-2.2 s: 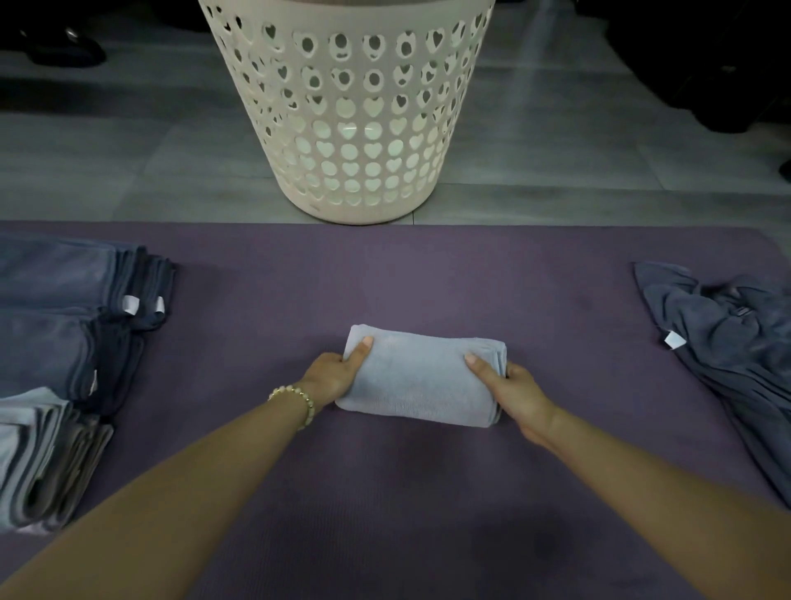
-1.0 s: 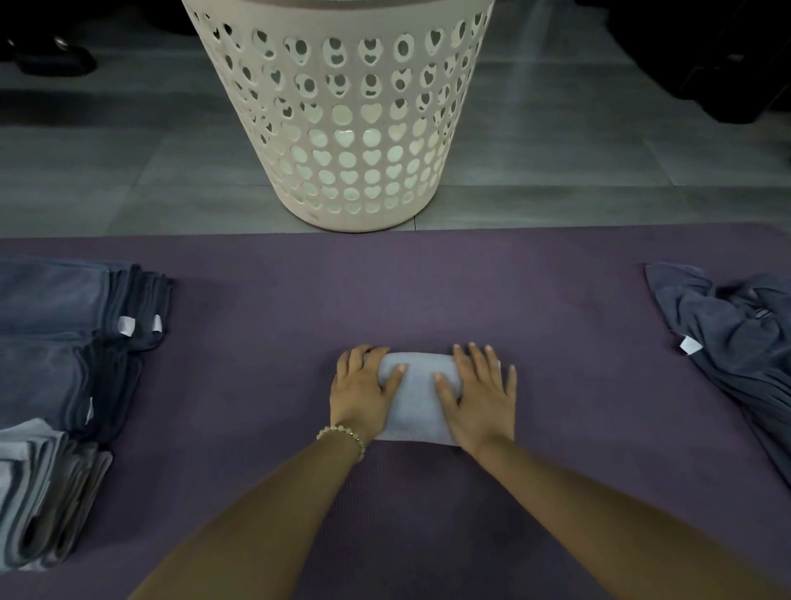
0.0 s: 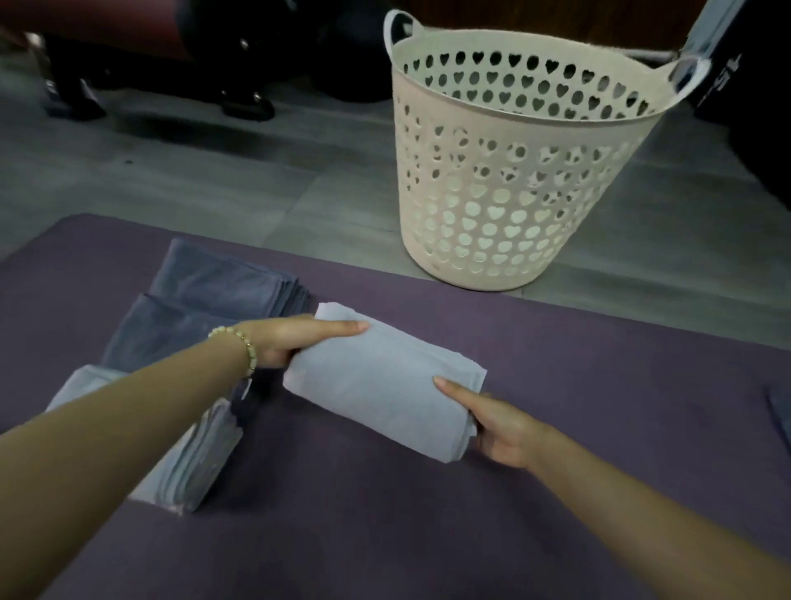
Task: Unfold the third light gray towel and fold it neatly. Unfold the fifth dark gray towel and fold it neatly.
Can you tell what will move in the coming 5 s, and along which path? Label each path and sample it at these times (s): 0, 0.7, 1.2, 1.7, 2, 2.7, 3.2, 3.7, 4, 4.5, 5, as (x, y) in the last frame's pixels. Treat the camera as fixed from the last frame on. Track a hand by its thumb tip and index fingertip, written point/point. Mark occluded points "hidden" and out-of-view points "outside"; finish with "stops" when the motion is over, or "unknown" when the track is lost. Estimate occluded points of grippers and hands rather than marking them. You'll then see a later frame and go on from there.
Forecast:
folded light gray towel: (384, 381) (216, 269) (223, 280) stops
dark gray towel with white logo: (781, 412) (781, 412) (781, 412) (781, 412) (781, 412) (781, 412) outside outside (692, 488) (651, 522) (662, 518)
left hand: (373, 326)/(362, 339) (150, 238)/(149, 260) (153, 258)/(136, 266) (349, 239)/(327, 218) (557, 297)/(538, 267) outside/(761, 449) (766, 410)/(750, 440) (588, 303)/(579, 308) (438, 329)/(456, 364) (461, 372)/(449, 368) (466, 286)/(470, 325)
right hand: (435, 381)/(425, 381) (237, 262)/(259, 266) (252, 275)/(286, 280) (462, 269)/(484, 223) (703, 334)/(733, 288) outside (764, 461)/(765, 484) (638, 332)/(600, 340) (452, 365)/(440, 379) (478, 355)/(459, 380) (473, 381)/(476, 382)

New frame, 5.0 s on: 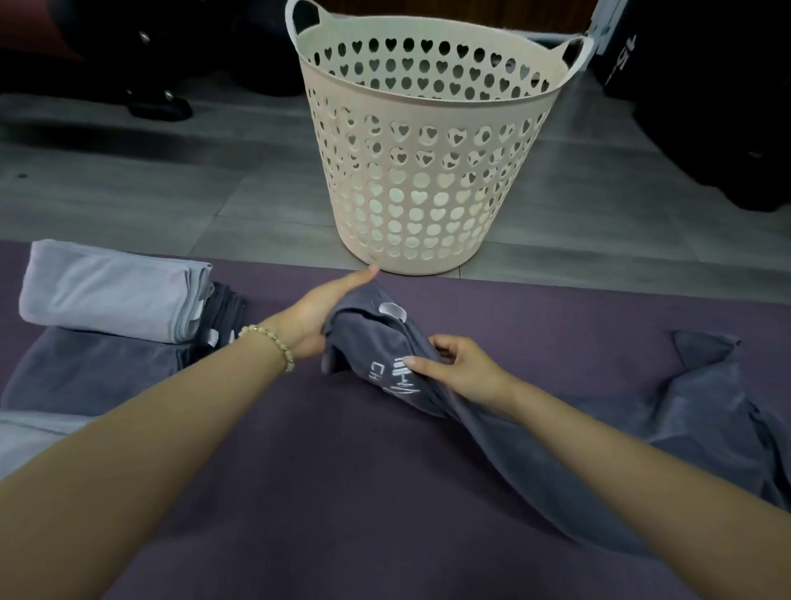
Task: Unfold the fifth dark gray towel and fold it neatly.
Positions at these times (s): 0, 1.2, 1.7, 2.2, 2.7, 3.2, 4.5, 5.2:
dark gray towel with white logo: (556, 458) (514, 416) (473, 410) (399, 408) (412, 393) (419, 397) (569, 474) (761, 488)
left hand: (385, 270)/(393, 308) (327, 278)/(331, 298) (447, 316)/(452, 346) (278, 305)/(254, 320) (448, 450)/(447, 414) (530, 429)/(513, 447) (591, 369)/(560, 361) outside/(769, 327)
right hand: (405, 362)/(411, 363) (453, 373)/(445, 373) (444, 333)/(432, 352) (486, 392)/(480, 378) (480, 444)/(483, 454) (542, 428)/(511, 443) (706, 532)/(733, 586) outside

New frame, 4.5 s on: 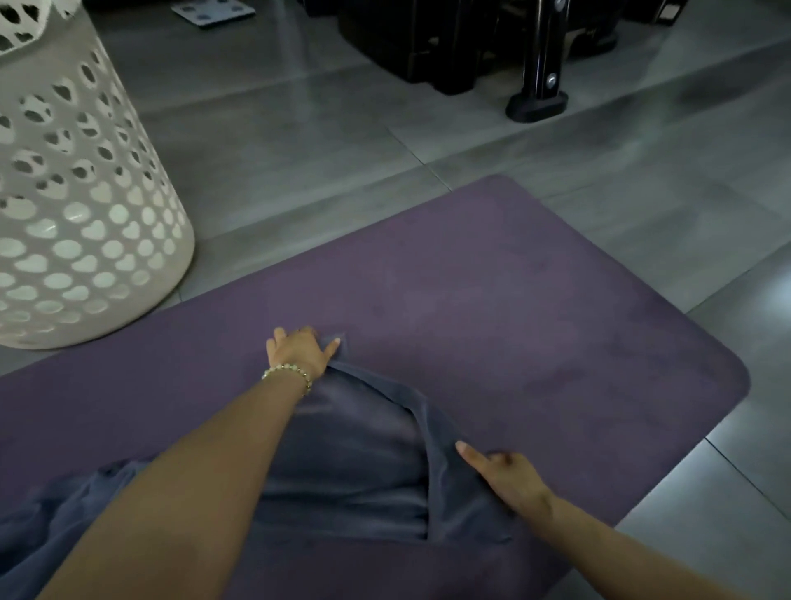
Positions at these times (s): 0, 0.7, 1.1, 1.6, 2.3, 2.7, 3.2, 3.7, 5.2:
dark gray towel with white logo: (309, 489) (479, 378) (462, 382) (448, 392) (381, 419) (294, 416) (269, 459) (265, 480) (412, 385)
left hand: (336, 336)/(315, 339) (496, 236)/(467, 211) (476, 267)/(442, 270) (503, 297)/(494, 300) (184, 389)/(168, 395) outside outside outside (400, 204)/(395, 219)
right hand: (460, 442)/(482, 486) (597, 354)/(605, 367) (587, 360)/(610, 389) (595, 368)/(614, 380) (305, 356)/(296, 329) (82, 491)/(112, 452) outside outside (520, 338)/(505, 348)

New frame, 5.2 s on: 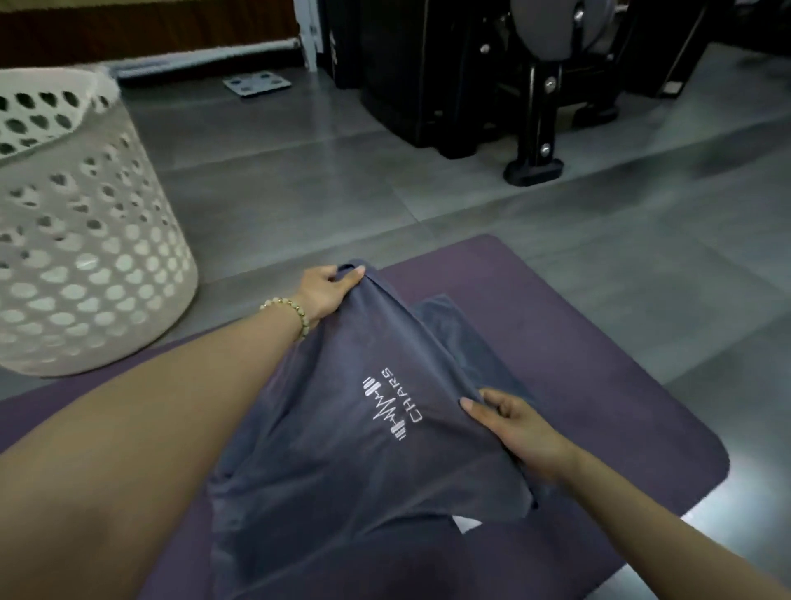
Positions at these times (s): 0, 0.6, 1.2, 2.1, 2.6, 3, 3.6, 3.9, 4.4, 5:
dark gray towel with white logo: (365, 439) (428, 443) (414, 439) outside (36, 516) (124, 539) (128, 584) (108, 584) (93, 565) (93, 537)
left hand: (362, 267)/(359, 280) (443, 326)/(410, 311) (428, 322)/(422, 325) unknown
right hand: (461, 402)/(449, 410) (542, 435)/(556, 424) (527, 397)/(536, 410) outside outside (173, 329)/(184, 306) outside/(225, 592) outside outside/(225, 561) (244, 414)/(240, 427)

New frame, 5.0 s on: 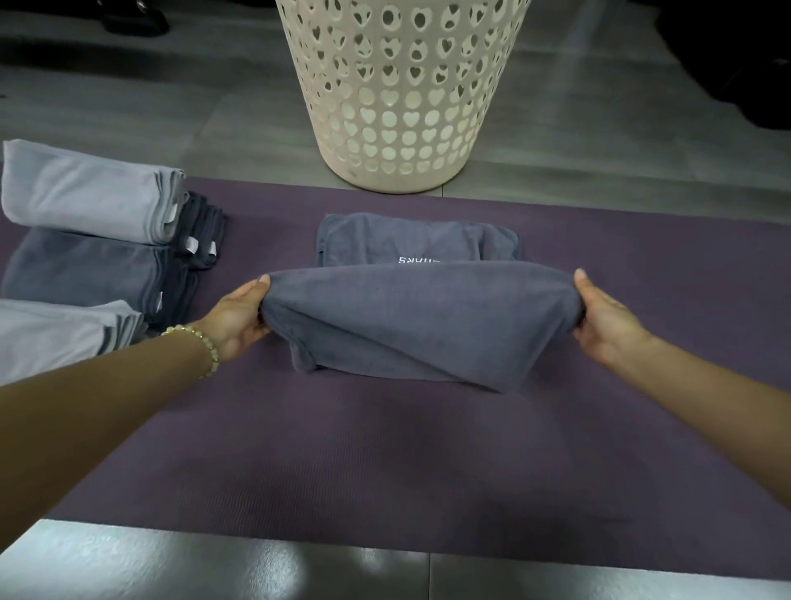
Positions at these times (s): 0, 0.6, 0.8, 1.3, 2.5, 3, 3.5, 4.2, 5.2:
dark gray towel with white logo: (420, 303) (422, 297) (430, 281) (418, 339) (415, 339) (417, 317) (420, 321) (418, 348) (422, 342)
left hand: (270, 275)/(285, 279) (308, 256)/(298, 243) (285, 231)/(285, 211) (323, 380)/(321, 392) (338, 246)/(332, 259) (336, 219)/(335, 223) (333, 226)/(331, 230) (340, 308)/(336, 318) (290, 421)/(291, 434)
right hand: (570, 271)/(559, 279) (543, 267)/(546, 261) (587, 252)/(592, 239) (540, 453)/(541, 453) (498, 267)/(498, 275) (497, 239)/(504, 247) (520, 233)/(525, 240) (510, 344)/(524, 343) (532, 436)/(533, 434)

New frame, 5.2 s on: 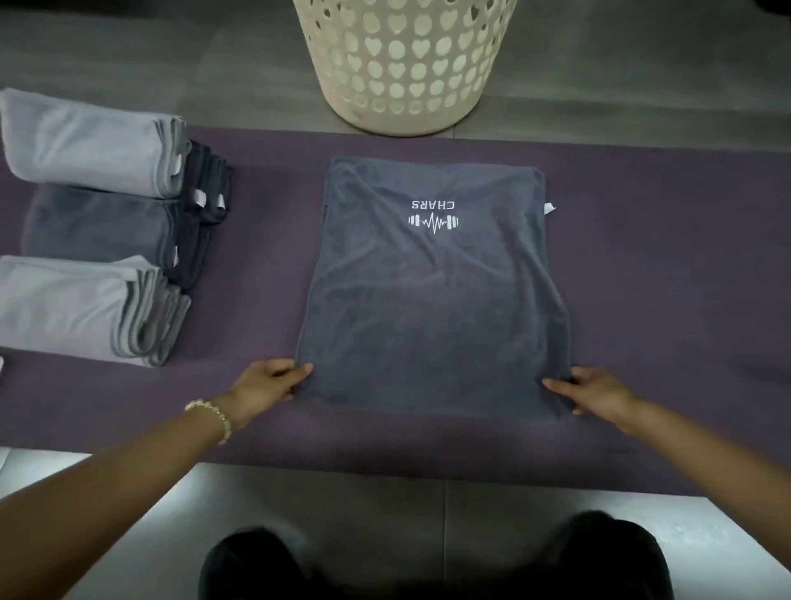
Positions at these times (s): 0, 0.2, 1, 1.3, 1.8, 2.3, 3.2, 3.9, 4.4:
dark gray towel with white logo: (435, 291) (435, 290) (438, 290) (439, 290) (437, 294) (435, 288) (432, 293) (436, 290) (437, 232)
left hand: (310, 367)/(312, 378) (292, 346)/(311, 348) (319, 374)/(311, 359) (302, 325)/(314, 329) (311, 377)/(296, 374) (307, 359)/(293, 372) (313, 280)/(306, 292) (331, 397)/(316, 398) (330, 220)/(310, 218)
right hand: (542, 378)/(543, 376) (558, 392)/(554, 392) (560, 387)/(556, 392) (559, 381)/(554, 385) (556, 397)/(573, 397) (548, 382)/(553, 383) (540, 260)/(546, 269) (559, 408)/(544, 405) (572, 231)/(564, 239)

